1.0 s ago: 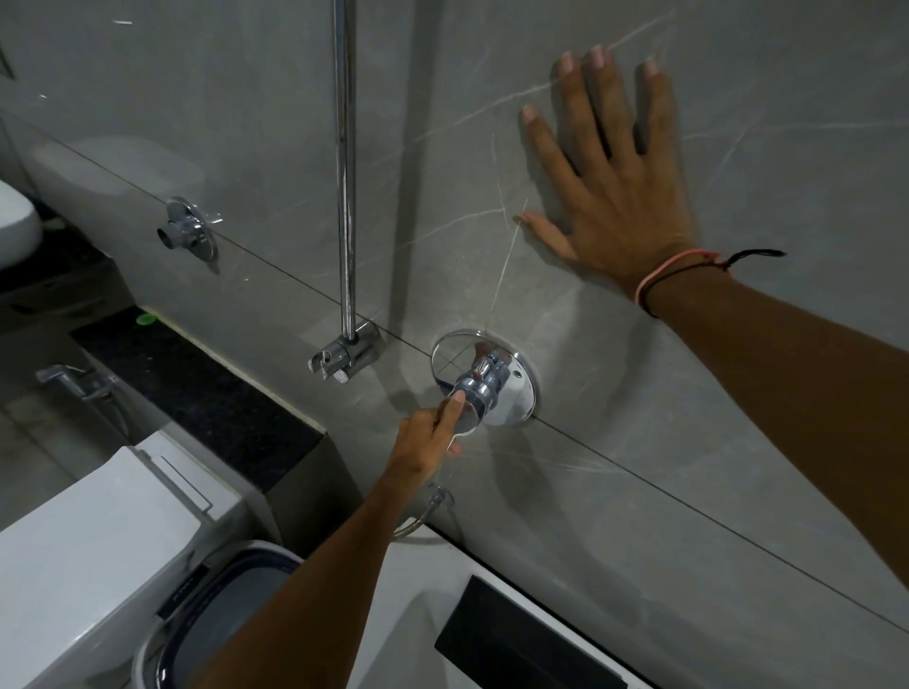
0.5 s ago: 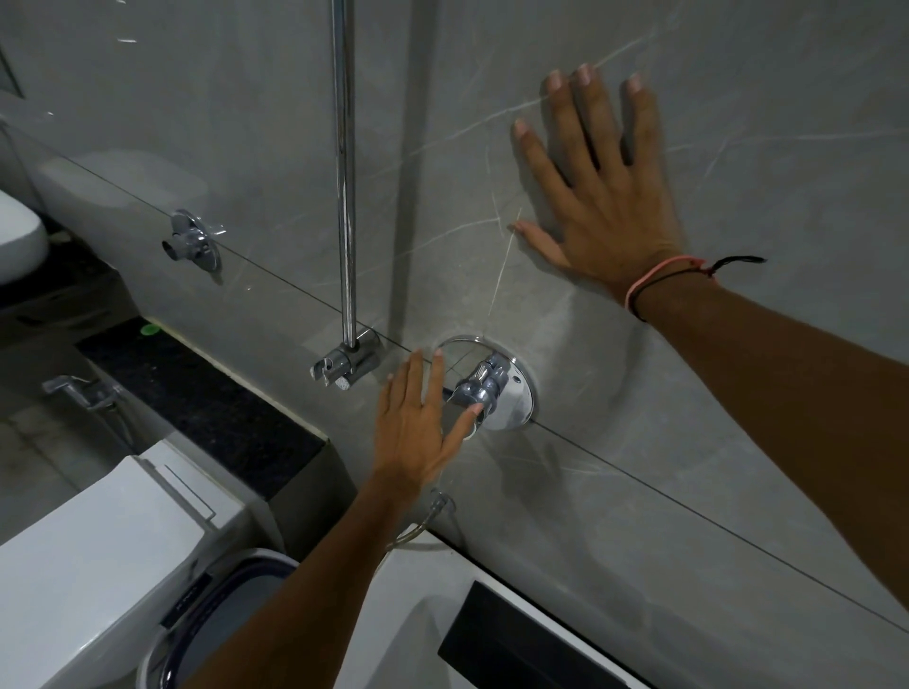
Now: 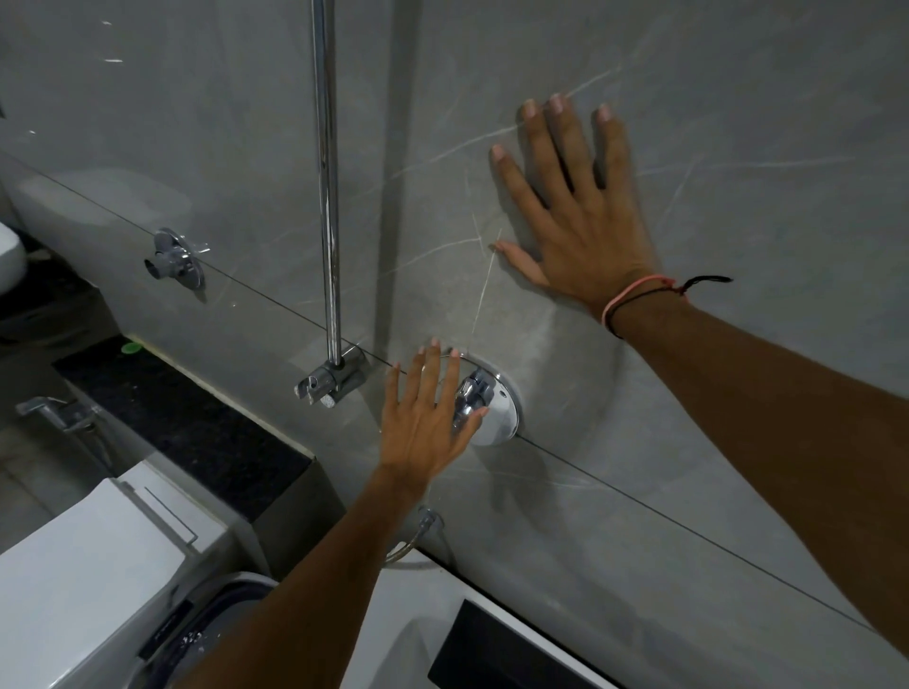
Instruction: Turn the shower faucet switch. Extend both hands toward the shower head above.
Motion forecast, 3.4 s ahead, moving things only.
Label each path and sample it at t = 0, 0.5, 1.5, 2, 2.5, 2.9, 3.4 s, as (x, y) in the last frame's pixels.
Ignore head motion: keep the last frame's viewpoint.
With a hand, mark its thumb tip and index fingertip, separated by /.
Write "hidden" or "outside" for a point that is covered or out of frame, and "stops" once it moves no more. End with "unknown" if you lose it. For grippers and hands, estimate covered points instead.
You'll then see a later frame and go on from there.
chrome shower faucet handle: (470, 396) (474, 402) (467, 400) (463, 418) (463, 418) (463, 418) hidden
left hand: (481, 406)/(449, 349) (468, 428)/(464, 373) (463, 431)/(466, 380) (477, 434)/(436, 362) (210, 338)/(76, 191) unknown
right hand: (502, 236)/(509, 132) (502, 233)/(511, 128) (501, 232)/(511, 129) (501, 234)/(509, 131) (387, 155)/(397, 2) unknown

